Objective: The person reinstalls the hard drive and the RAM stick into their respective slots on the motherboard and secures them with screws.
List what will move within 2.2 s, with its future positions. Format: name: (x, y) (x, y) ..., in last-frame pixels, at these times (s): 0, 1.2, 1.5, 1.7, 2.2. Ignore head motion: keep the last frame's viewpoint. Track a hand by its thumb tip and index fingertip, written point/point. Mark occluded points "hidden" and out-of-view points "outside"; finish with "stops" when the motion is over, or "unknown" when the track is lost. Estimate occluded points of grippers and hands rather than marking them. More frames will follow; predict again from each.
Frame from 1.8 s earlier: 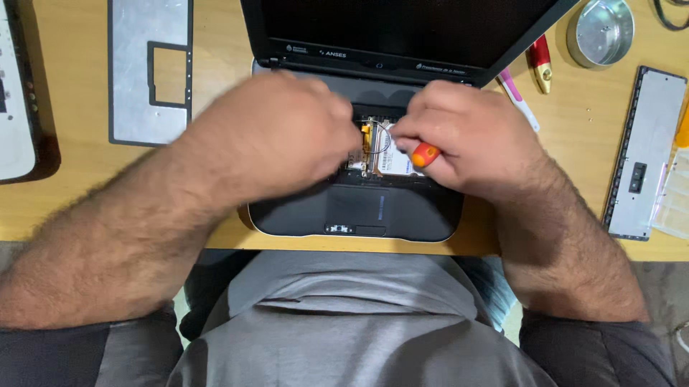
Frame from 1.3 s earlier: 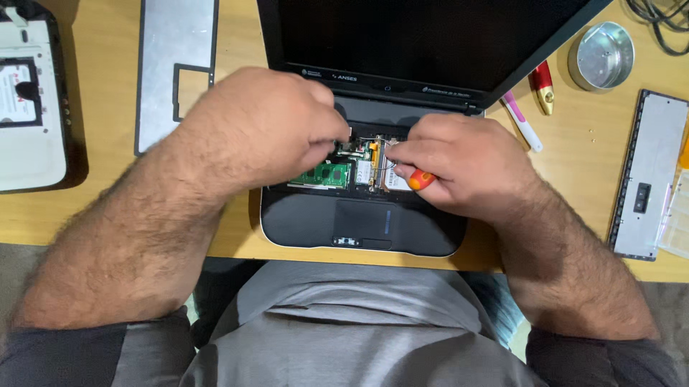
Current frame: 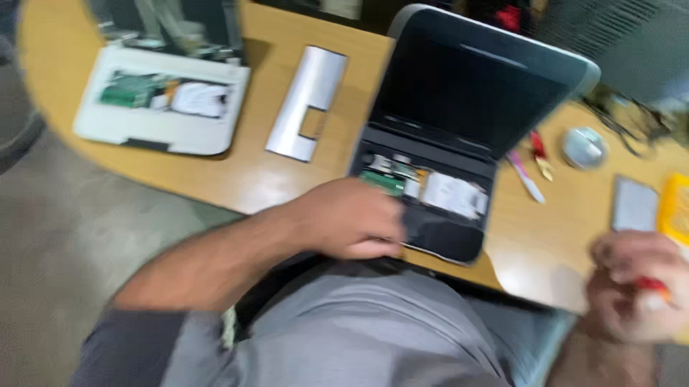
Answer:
orange and red screwdriver: (649, 288) (574, 284) (606, 277) (600, 265) (597, 169)
left hand: (398, 249)/(389, 247) (350, 232)/(347, 208) (354, 236)/(350, 213) (358, 237)/(353, 214) (403, 180)/(402, 162)
right hand: (652, 298)/(622, 279) (567, 281)/(563, 275) (590, 274)/(610, 278) (589, 261)/(606, 263) (567, 166)/(595, 159)

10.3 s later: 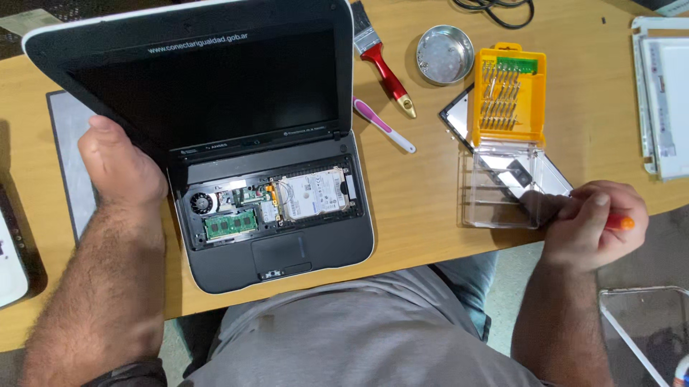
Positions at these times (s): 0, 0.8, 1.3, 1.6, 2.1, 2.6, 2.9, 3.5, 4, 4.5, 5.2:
orange and red screwdriver: (616, 223) (629, 213) (630, 218) (631, 222) (632, 228) (667, 241) (561, 245) (565, 228) (626, 202) (644, 194) (467, 161)
black netbook with exposed internals: (267, 181) (265, 188) (285, 184) (283, 187) (280, 179) (272, 182) (271, 183) (272, 191) (268, 190) (267, 189) (269, 184)
yellow bit case with clear lid: (506, 140) (506, 140) (506, 140) (506, 140) (506, 140) (506, 140) (513, 137) (517, 129) (563, 111) (573, 106) (577, 105)
left hand: (98, 125)/(144, 105) (118, 128)/(124, 163) (168, 130)/(191, 128) (143, 124)/(178, 117) (145, 121)/(160, 128) (124, 122)/(149, 123) (121, 134)/(146, 117) (117, 143)/(140, 91) (113, 146)/(136, 95) (115, 128)/(147, 115) (117, 116)/(131, 132)

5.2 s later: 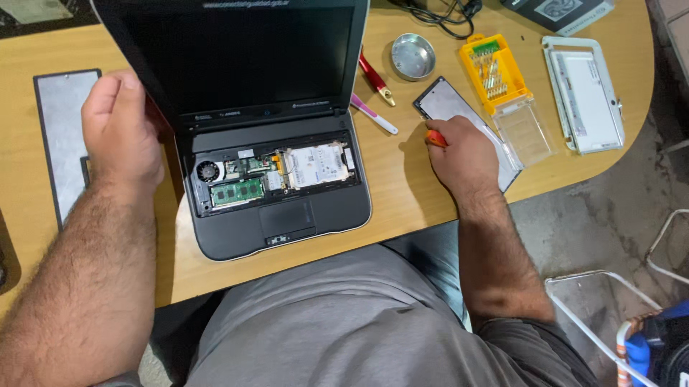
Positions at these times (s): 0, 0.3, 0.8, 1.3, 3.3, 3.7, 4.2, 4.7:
orange and red screwdriver: (436, 138) (434, 130) (437, 126) (476, 120) (425, 122) (491, 104) (450, 112) (434, 126)
black netbook with exposed internals: (271, 154) (269, 154) (269, 154) (269, 154) (191, 175) (278, 141) (269, 146) (266, 147)
left hand: (132, 80)/(143, 97) (133, 76)/(144, 81) (97, 80)/(96, 63) (148, 83)/(153, 77) outside (149, 75)/(156, 57) (138, 91)/(148, 89) (144, 87)/(156, 84)
right hand: (434, 145)/(429, 131) (432, 140)/(437, 136) (430, 136)/(440, 139) (458, 120)/(455, 119) (408, 123)/(406, 126) (481, 95)/(471, 101) (436, 114)/(439, 108) (426, 137)/(427, 119)

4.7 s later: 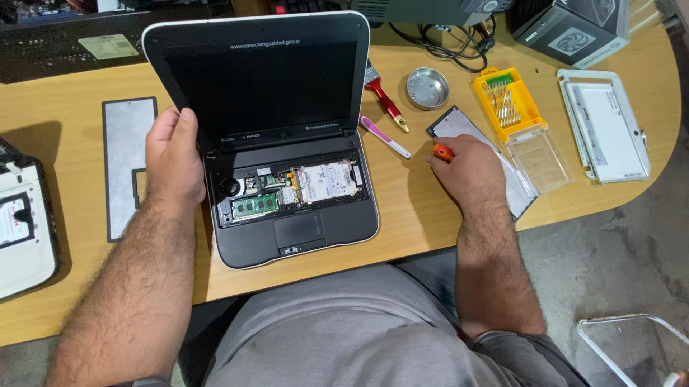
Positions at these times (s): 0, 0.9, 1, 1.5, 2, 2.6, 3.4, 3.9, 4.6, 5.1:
orange and red screwdriver: (444, 153) (447, 151) (441, 149) (439, 150) (347, 159) (336, 170) (329, 175) (330, 150) (334, 156) (328, 161)
left hand: (188, 116)/(198, 114) (143, 147)/(125, 112) (193, 172)/(184, 136) (286, 178)/(290, 166) (298, 178)/(311, 168) (296, 168)/(301, 166) (298, 175)/(302, 171) (296, 177)/(295, 183) stops
right hand: (436, 163)/(437, 146) (440, 163)/(443, 154) (436, 163)/(441, 154) (438, 161)/(436, 150) (318, 163)/(321, 164) (298, 164)/(298, 167) (297, 173)/(295, 172) (325, 164)/(313, 149) (338, 169)/(355, 133) (332, 178)/(350, 143)

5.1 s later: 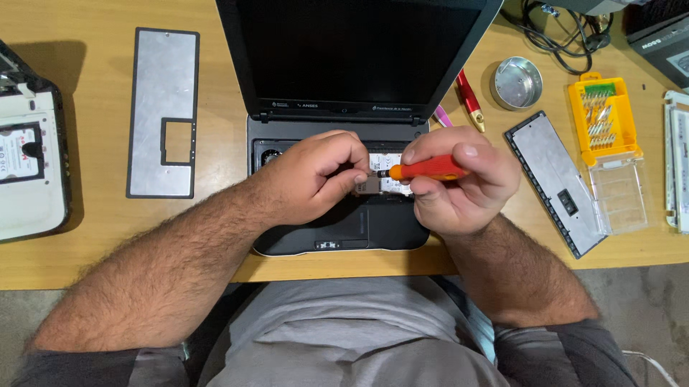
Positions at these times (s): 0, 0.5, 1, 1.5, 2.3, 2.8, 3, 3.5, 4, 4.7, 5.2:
orange and red screwdriver: (426, 169) (429, 171) (424, 166) (398, 129) (382, 123) (388, 120) (411, 107) (390, 122) (370, 132) (363, 136) (359, 139)
tiny screw: (369, 174) (370, 175) (369, 169) (358, 148) (346, 142) (348, 139) (366, 125) (357, 139) (341, 149) (338, 151) hidden
left hand: (369, 177)/(361, 180) (368, 176)/(362, 180) (364, 168)/(364, 171) (323, 180)/(347, 154) (322, 184)/(341, 158) (331, 184)/(333, 160) (346, 180)/(362, 157) (330, 187)/(326, 180) (316, 189)/(318, 183) stops
right hand: (424, 191)/(467, 154) (414, 197)/(471, 160) (415, 182)/(469, 151) (387, 141)/(413, 104) (375, 133)/(394, 98) (382, 127)/(405, 93) (400, 117)/(429, 80) (381, 136)/(399, 95) (366, 143)/(373, 108) (360, 144)/(364, 115) (359, 146)/(358, 117)

